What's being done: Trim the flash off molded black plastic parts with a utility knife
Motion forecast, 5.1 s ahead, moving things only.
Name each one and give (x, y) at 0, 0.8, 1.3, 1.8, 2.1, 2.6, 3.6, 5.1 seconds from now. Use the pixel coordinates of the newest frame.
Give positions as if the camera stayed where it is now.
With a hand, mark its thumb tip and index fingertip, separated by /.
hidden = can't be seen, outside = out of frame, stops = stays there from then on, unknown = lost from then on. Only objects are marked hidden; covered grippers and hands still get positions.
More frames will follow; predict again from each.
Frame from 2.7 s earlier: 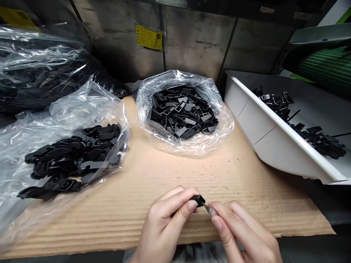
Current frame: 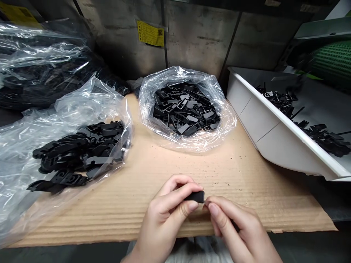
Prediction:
utility knife: (208, 205) hidden hidden (228, 206) (212, 196) (209, 197) (213, 203) (220, 199)
black plastic lever with square hole: (195, 197) (206, 191) (193, 192) (192, 195) (193, 197) (193, 197) (194, 200) (204, 200)
left hand: (194, 200)/(205, 195) (211, 199)/(215, 195) (193, 195)/(198, 191) (190, 191)/(191, 191) (187, 193)/(191, 203) (188, 192)/(191, 204) (191, 193)/(193, 210) (200, 205)/(204, 212)

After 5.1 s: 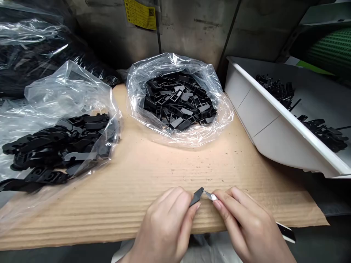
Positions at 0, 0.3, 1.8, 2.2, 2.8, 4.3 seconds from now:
utility knife: (213, 197) (212, 197) outside outside (322, 152) (281, 183)
black plastic lever with square hole: (196, 198) (196, 197) (178, 78) hidden hidden hidden
black plastic sprue: hidden hidden hidden hidden (278, 122) (248, 146)
curved black plastic buckle: hidden hidden hidden hidden (251, 157) (179, 206)
curved black plastic buckle: hidden hidden hidden hidden (233, 124) (166, 179)
left hand: (191, 204)/(195, 211) (192, 205)/(195, 212) (183, 102)/(183, 91) unknown
right hand: (219, 205)/(210, 202) (218, 203)/(215, 211) outside/(346, 142) (324, 27)/(314, 33) (326, 140)/(285, 129) (264, 179)/(257, 164)

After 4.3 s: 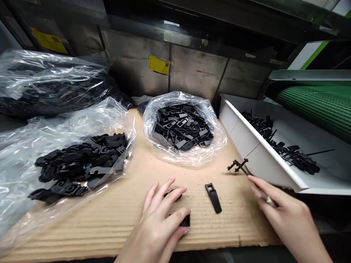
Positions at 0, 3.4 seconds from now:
utility knife: (269, 199) (202, 220)
left hand: (177, 220)/(188, 216) (190, 220)/(199, 216)
right hand: (255, 195)/(249, 182) (207, 225)/(199, 226)

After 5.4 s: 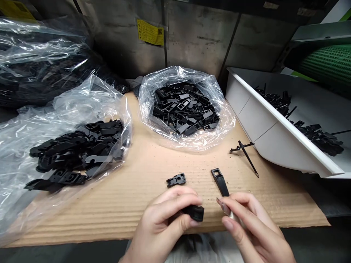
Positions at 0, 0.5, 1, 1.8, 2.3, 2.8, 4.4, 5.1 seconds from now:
utility knife: (225, 209) (214, 214) (214, 219) (234, 205) hidden hidden hidden (209, 214)
curved black plastic buckle: (194, 213) (201, 217) (201, 220) (95, 159) (33, 146) stops
curved black plastic buckle: (176, 180) (176, 180) (176, 180) (176, 180) (189, 191) (197, 205) (195, 198) (196, 209)
left hand: (195, 214)/(204, 206) (188, 220)/(205, 213) (194, 218)/(208, 213) (107, 172)/(112, 154) (189, 195)/(197, 188) (197, 208)/(205, 205) (195, 204)/(195, 194) (194, 210)/(207, 202)
right hand: (226, 219)/(218, 207) (221, 220)/(212, 224) (217, 222)/(210, 233) (222, 208)/(216, 199) unknown

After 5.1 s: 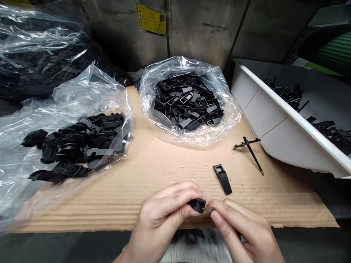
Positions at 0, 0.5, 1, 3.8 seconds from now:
utility knife: (210, 210) (212, 208) (227, 224) (233, 212)
left hand: (194, 206)/(208, 199) (194, 207)/(210, 204) (197, 209)/(208, 207) (197, 208)/(212, 204)
right hand: (217, 216)/(206, 223) (217, 217)/(208, 219) (220, 230)/(209, 232) (230, 221)/(220, 193)

